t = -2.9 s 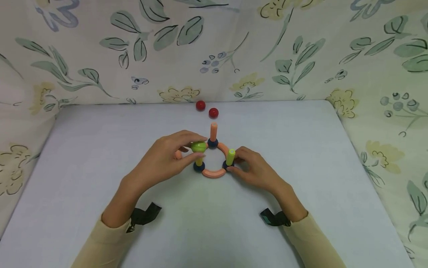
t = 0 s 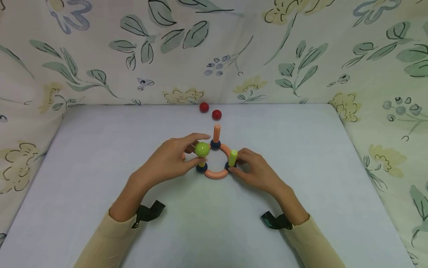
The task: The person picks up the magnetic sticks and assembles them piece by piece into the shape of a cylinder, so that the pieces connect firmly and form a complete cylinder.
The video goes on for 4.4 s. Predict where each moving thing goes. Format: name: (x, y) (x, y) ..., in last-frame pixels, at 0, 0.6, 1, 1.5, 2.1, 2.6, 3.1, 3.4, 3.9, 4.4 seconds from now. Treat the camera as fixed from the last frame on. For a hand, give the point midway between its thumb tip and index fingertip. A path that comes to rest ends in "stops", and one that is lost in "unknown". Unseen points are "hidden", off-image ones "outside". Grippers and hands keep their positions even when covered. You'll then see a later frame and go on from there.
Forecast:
red magnetic ball: (217, 115) (217, 115) (217, 115) (217, 115) (217, 115) (216, 116) (209, 119) (210, 113) (218, 120) (216, 120)
left hand: (206, 151) (198, 148) (190, 135) (200, 126) (215, 116) (219, 117) (212, 121) (212, 114) (219, 122) (205, 115)

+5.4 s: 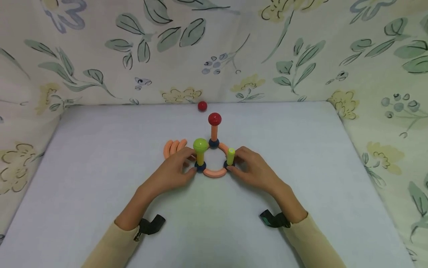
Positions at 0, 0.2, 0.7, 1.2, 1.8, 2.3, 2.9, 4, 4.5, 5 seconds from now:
curved orange magnetic stick: (167, 148) (167, 148) (167, 148) (167, 148) (167, 148) (167, 148) (168, 147) (154, 148) (159, 141) (190, 127)
left hand: (197, 164) (200, 166) (201, 169) (202, 172) (193, 161) (168, 140) (166, 146) (156, 146) (161, 138) (190, 124)

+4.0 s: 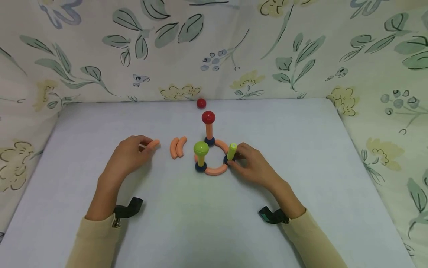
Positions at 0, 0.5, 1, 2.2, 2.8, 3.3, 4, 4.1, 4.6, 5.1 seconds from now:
green magnetic ball: (201, 149) (201, 149) (201, 149) (201, 149) (201, 149) (201, 149) (203, 151) (204, 152) (213, 155) (215, 156)
red magnetic ball: (209, 117) (209, 117) (209, 117) (209, 117) (209, 117) (209, 117) (205, 118) (204, 119) (199, 125) (200, 125)
curved orange magnetic stick: (152, 146) (158, 138) (188, 124) (195, 128) (196, 128) (196, 128) (195, 132) (194, 134) (197, 143) (198, 145)
left hand: (155, 144) (160, 135) (189, 122) (196, 122) (194, 123) (207, 139) (207, 144) (206, 144) (202, 148) (203, 147)
right hand: (229, 162) (229, 162) (229, 162) (229, 162) (229, 162) (228, 163) (229, 157) (230, 157) (234, 154) (222, 170)

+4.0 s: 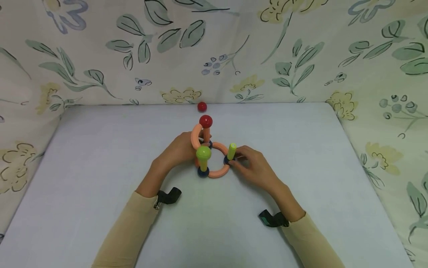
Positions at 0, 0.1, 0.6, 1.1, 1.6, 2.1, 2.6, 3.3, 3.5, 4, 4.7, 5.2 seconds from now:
green magnetic ball: (203, 153) (204, 155) (214, 158) (216, 158) (220, 158) (222, 159) (227, 150) stops
red magnetic ball: (206, 121) (204, 122) (200, 127) (200, 128) (197, 131) (193, 136) stops
curved orange magnetic stick: (195, 135) (194, 137) (197, 146) (199, 148) (200, 150) (200, 154) (206, 151) stops
left hand: (207, 147) (207, 146) (202, 150) (203, 150) (204, 153) (199, 158) (197, 158) (198, 158) (197, 158) (198, 158) (198, 158) (199, 151)
right hand: (230, 160) (230, 159) (234, 157) (222, 173) (219, 178) (217, 179) (222, 172) (223, 171) (223, 171) (230, 165) (225, 120) (210, 110)

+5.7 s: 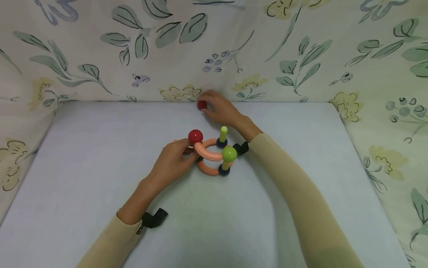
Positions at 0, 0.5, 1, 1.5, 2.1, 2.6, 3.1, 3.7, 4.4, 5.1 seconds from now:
red magnetic ball: (202, 105) (208, 109) (224, 113) (233, 118) (226, 123) stops
right hand: (199, 105) (206, 109) (222, 113) (232, 119) (225, 126) (226, 123) (226, 122) (224, 126) (224, 137) (231, 165)

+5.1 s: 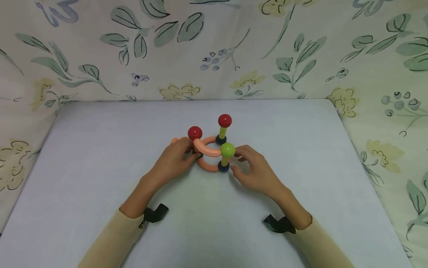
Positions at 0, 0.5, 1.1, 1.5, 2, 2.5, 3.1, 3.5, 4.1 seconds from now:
green magnetic ball: (227, 150) (231, 150) (239, 144) stops
red magnetic ball: (195, 133) (197, 135) (202, 142) stops
curved orange magnetic stick: (205, 150) (210, 151) (220, 152) stops
curved orange magnetic stick: (174, 140) (174, 140) (174, 140) (174, 140) (174, 140) (171, 148) (165, 146) stops
left hand: (197, 154) (198, 157) (203, 164) (189, 148) (172, 140) (170, 144) (166, 144) (167, 145) (165, 151)

